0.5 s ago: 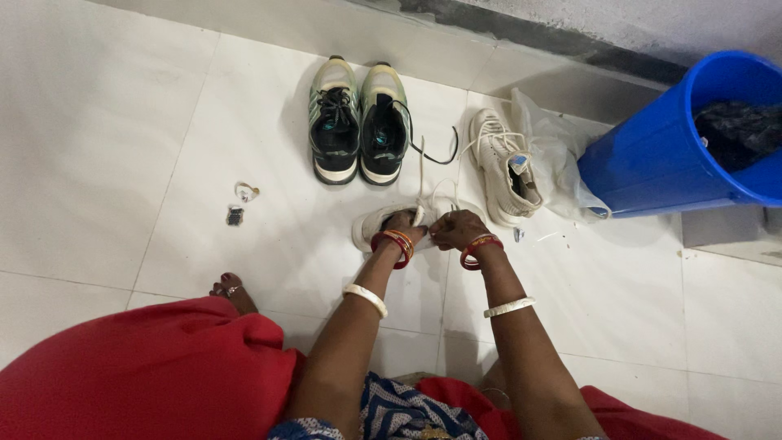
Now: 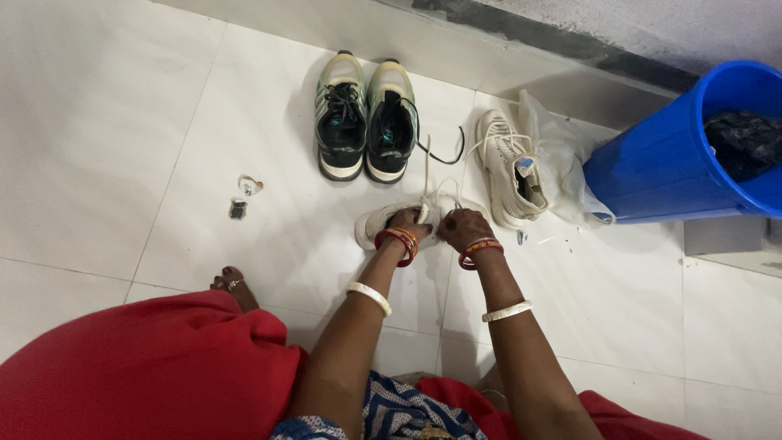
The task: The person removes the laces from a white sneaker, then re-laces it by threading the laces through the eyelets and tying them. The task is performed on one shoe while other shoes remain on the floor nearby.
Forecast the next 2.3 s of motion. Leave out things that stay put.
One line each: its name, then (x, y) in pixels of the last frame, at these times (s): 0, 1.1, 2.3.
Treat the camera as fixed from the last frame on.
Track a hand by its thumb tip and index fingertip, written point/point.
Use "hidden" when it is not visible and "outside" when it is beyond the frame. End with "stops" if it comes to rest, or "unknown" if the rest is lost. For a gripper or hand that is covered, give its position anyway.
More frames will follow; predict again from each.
left hand: (430, 227)/(422, 219) (424, 241)/(417, 230) (415, 245)/(412, 238)

